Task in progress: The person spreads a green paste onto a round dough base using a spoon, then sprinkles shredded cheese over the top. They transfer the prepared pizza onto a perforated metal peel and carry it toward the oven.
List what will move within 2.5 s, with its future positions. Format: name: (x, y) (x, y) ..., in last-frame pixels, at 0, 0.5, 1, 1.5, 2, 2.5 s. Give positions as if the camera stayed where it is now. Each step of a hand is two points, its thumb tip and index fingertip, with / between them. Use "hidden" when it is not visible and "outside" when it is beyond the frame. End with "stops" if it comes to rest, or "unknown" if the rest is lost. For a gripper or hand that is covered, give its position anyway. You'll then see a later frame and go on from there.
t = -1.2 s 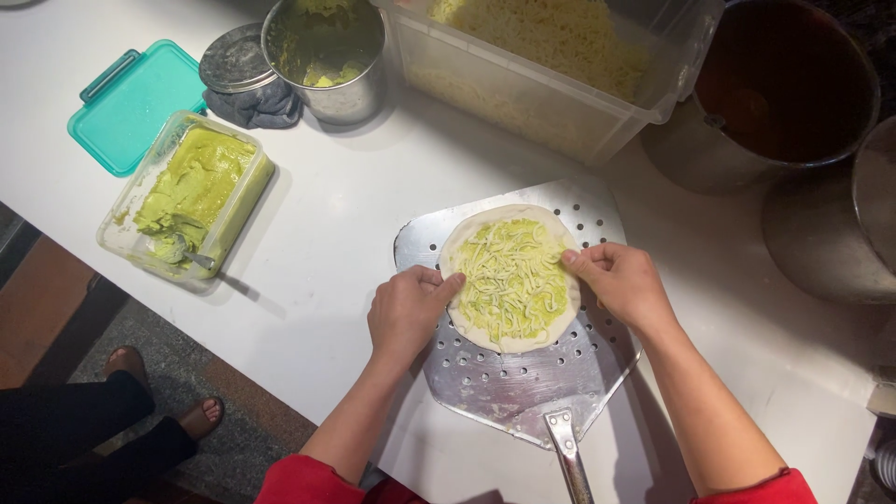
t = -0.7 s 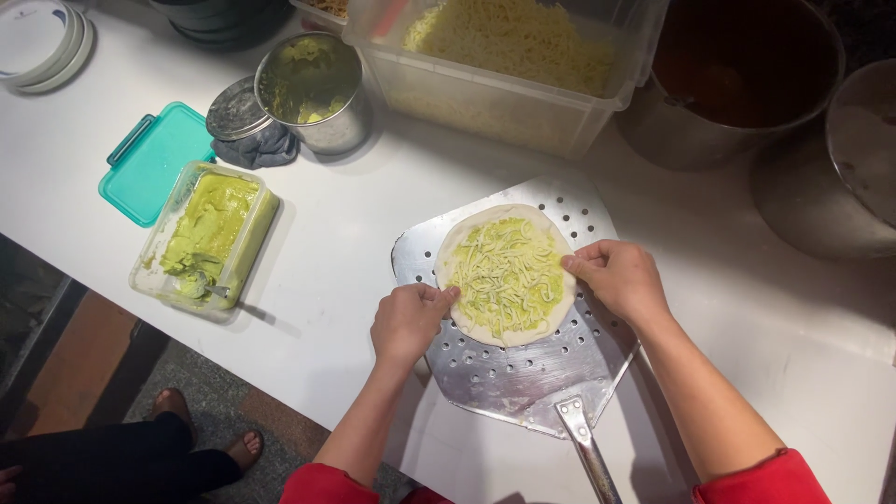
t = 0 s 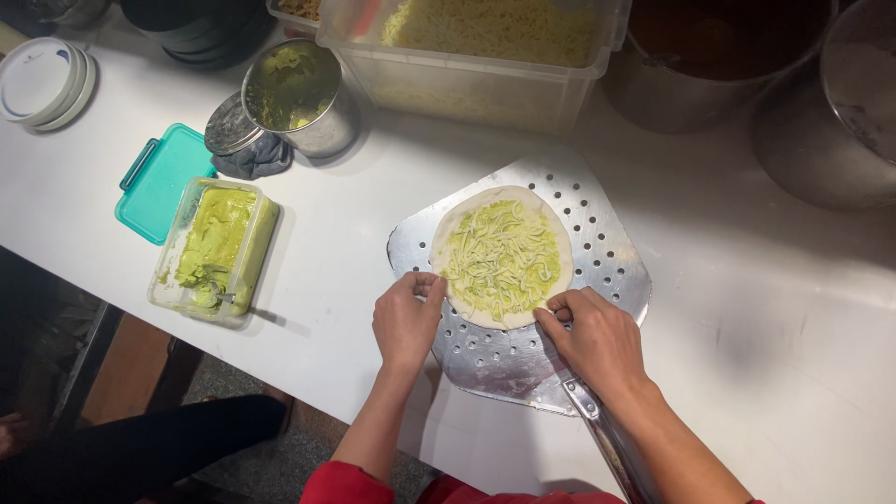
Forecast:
left hand: (439, 282)/(434, 283) (502, 340)/(497, 332) (503, 327)/(500, 338) (486, 272)/(493, 261) (462, 219)/(463, 218) (417, 278)/(415, 266)
right hand: (540, 315)/(554, 311) (541, 327)/(536, 317) (538, 299)/(538, 294) (506, 221)/(506, 214) (505, 220)/(503, 215) (523, 185)/(516, 183)

